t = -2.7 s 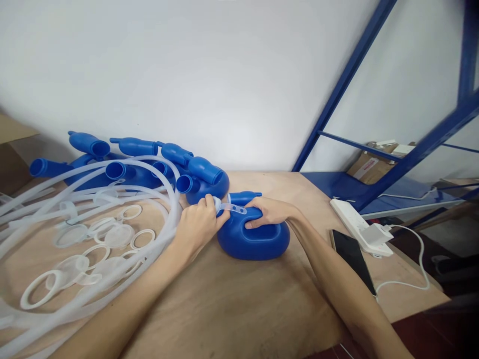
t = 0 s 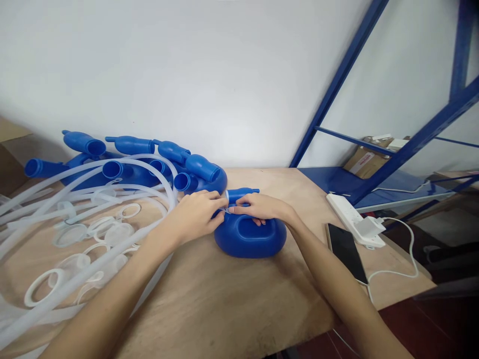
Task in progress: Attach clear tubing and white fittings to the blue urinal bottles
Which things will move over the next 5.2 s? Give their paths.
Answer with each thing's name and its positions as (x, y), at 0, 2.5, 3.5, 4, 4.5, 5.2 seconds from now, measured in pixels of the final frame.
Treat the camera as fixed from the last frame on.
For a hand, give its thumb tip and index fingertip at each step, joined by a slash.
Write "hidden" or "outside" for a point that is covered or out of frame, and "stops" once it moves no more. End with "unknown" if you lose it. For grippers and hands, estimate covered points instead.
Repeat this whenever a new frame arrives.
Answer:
blue funnel attachment with handle: (241, 193) (241, 189) (219, 199) (210, 191) (234, 172) (209, 160)
white lid with strap: hidden hidden (181, 192) (174, 179) (203, 160) (175, 158)
clear corrugated tube with white cap fitting: (224, 199) (184, 210) stops
left hand: (222, 211)/(224, 210) (137, 205)/(132, 201) (170, 180)/(199, 175) (165, 157)/(196, 171) (198, 169)/(202, 138) (198, 178)/(199, 182)
right hand: (225, 211)/(239, 218) (242, 197)/(240, 183) (221, 222)/(212, 172) (218, 205)/(198, 191) (228, 192)/(230, 146) (260, 179)/(244, 161)

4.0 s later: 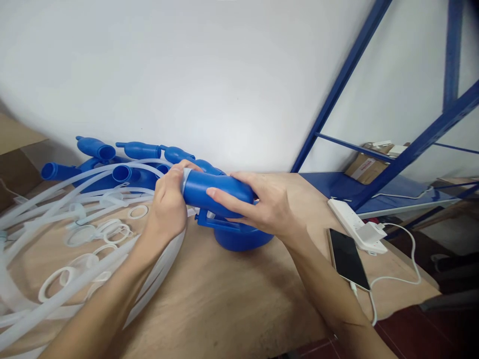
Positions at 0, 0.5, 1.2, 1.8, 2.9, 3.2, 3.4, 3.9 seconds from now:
blue funnel attachment with handle: (217, 194) (240, 177) (217, 166) (219, 176) (228, 183) (231, 184) (230, 184) (226, 182)
white lid with strap: (184, 183) (211, 166) (186, 165) (196, 173) (201, 180) (206, 184) stops
left hand: (177, 164)/(204, 176) (206, 175)/(210, 146) (206, 182)/(207, 186) (219, 185)/(210, 193) (219, 187)/(226, 182) (220, 192)/(232, 184) (220, 189)/(229, 181) (208, 198)/(227, 192)
right hand: (224, 208)/(206, 195) (233, 195)/(235, 153) (263, 184)/(247, 168) (219, 200)/(220, 184) (234, 196)/(243, 190) (238, 200)/(251, 201) (237, 197)/(250, 200) (252, 213)/(239, 185)

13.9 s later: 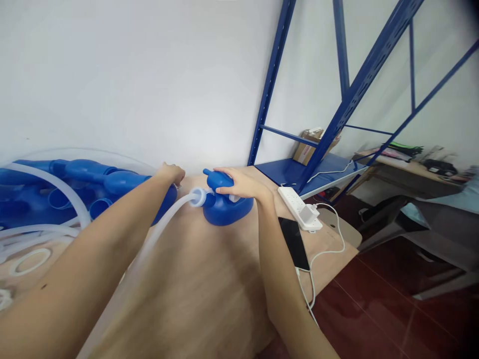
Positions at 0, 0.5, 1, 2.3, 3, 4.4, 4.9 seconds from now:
blue urinal bottle: (227, 210) (227, 211) (227, 210) (192, 226) (197, 226) stops
blue funnel attachment with handle: (219, 182) (219, 182) (220, 183) (200, 202) (203, 199) stops
white lid with strap: (235, 197) (234, 196) (234, 196) (223, 209) hidden hidden hidden
clear corrugated tube with white cap fitting: (153, 237) (134, 251) hidden (179, 328) (169, 327) (179, 312) (184, 309)
left hand: (187, 187)/(184, 179) (184, 191)/(177, 186) unknown
right hand: (215, 191)/(212, 169) (215, 190)/(212, 169) (214, 189)/(211, 168) (204, 216)/(186, 188) (205, 212)/(187, 186) (202, 215)/(185, 190) (204, 212)/(187, 186)

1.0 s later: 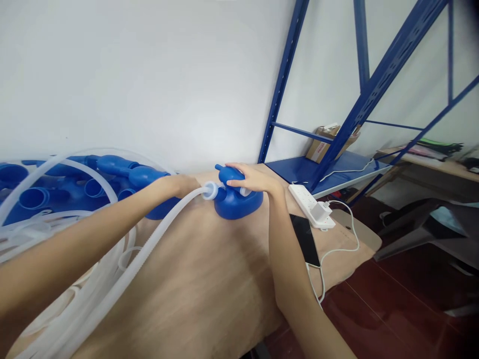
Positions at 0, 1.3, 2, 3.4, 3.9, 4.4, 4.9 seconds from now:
blue urinal bottle: (238, 203) (206, 216) (210, 216) stops
blue funnel attachment with handle: (231, 177) (213, 194) (216, 192) (215, 192) (215, 191) (216, 192) (220, 191)
white lid with strap: (245, 190) (235, 201) hidden hidden hidden hidden hidden
clear corrugated tube with white cap fitting: hidden (197, 299) (188, 297) (196, 287) (200, 286) (204, 284) (207, 285)
right hand: (226, 183)/(223, 164) (217, 207)/(200, 181) (218, 204)/(201, 179) (215, 206)/(200, 183) (217, 204)/(201, 180) stops

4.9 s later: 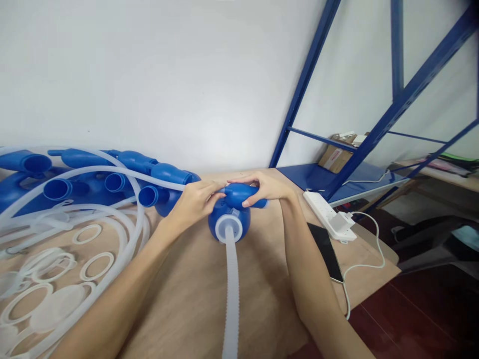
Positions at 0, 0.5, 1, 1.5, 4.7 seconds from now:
left hand: (223, 191)/(229, 187) (212, 204)/(202, 205) (220, 194)/(221, 198) (226, 194)/(215, 209) unknown

